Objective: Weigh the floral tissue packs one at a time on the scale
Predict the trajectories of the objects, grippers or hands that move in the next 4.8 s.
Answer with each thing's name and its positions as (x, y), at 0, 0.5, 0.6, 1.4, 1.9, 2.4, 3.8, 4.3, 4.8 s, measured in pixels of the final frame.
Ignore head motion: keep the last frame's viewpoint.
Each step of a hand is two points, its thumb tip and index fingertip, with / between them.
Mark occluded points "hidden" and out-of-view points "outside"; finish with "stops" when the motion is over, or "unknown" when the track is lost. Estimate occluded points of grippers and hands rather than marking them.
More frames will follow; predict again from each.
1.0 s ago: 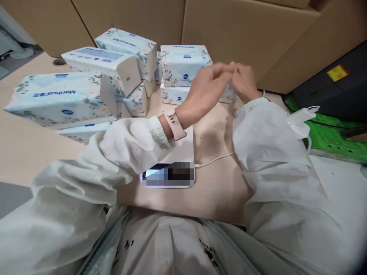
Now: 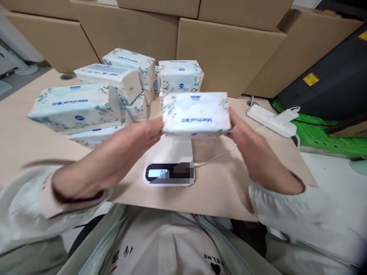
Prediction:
floral tissue pack: (196, 114) (171, 131) (171, 131) (171, 131) (171, 131) (171, 131) (227, 117) (219, 116) (219, 116)
floral tissue pack: (76, 108) (76, 108) (76, 108) (76, 108) (76, 108) (76, 108) (76, 108) (76, 108) (158, 118)
left hand: (172, 123)/(182, 127) (127, 133)/(140, 123) (123, 127)/(139, 118) (122, 132)/(137, 125) (126, 133)/(138, 134) (127, 133)/(136, 135) unknown

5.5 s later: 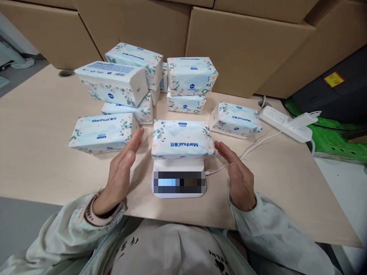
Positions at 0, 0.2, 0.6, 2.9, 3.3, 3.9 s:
floral tissue pack: (104, 133) (104, 133) (104, 133) (107, 134) (166, 126) (182, 137)
left hand: (135, 150)/(140, 130) (135, 149)/(142, 132) (133, 147)/(144, 132) (52, 141)/(81, 142) (117, 164)/(136, 133) (124, 137)/(141, 134)

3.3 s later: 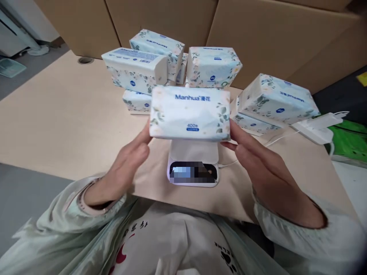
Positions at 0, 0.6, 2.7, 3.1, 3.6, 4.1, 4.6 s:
floral tissue pack: (190, 113) (201, 127) (264, 140) (253, 116) (256, 112) stops
floral tissue pack with barcode side: (135, 70) (135, 70) (135, 70) (135, 70) (135, 70) (189, 99) (200, 128)
left hand: (150, 143)/(163, 118) (149, 122)/(162, 121) (258, 145)/(252, 145) unknown
right hand: (233, 148)/(228, 116) (239, 152)/(235, 135) (263, 160)/(281, 148) (257, 133)/(273, 123) (201, 84)/(188, 87) (224, 123)/(211, 100) (259, 147)/(240, 135)

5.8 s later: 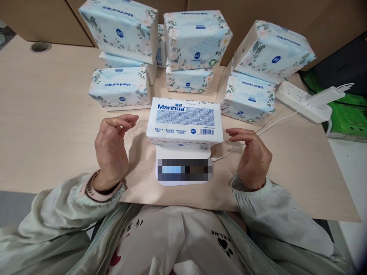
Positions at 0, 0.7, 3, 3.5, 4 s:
floral tissue pack: (120, 88) (120, 88) (120, 88) (177, 89) (191, 121)
left hand: (114, 124)/(127, 128) (116, 124)/(131, 127) (58, 71)/(71, 83) (99, 110)/(134, 95) unknown
right hand: (253, 139)/(229, 142) (249, 141)/(225, 141) (168, 86)/(166, 94) (218, 121)/(204, 93) (250, 133)/(235, 120)

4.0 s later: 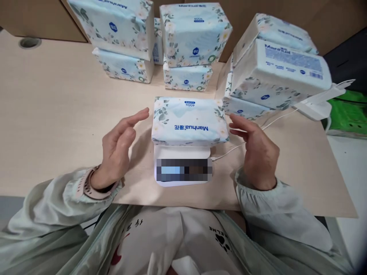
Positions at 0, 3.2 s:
floral tissue pack: (114, 24) (177, 112)
right hand: (250, 132)/(235, 119) (225, 156)/(220, 111)

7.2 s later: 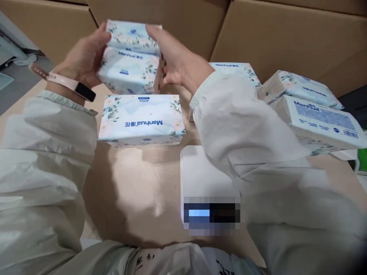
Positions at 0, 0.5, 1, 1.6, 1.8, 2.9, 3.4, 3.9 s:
floral tissue pack: hidden hidden (95, 241) (111, 226) stops
floral tissue pack: hidden hidden (54, 231) (267, 222) (251, 196) (259, 200) stops

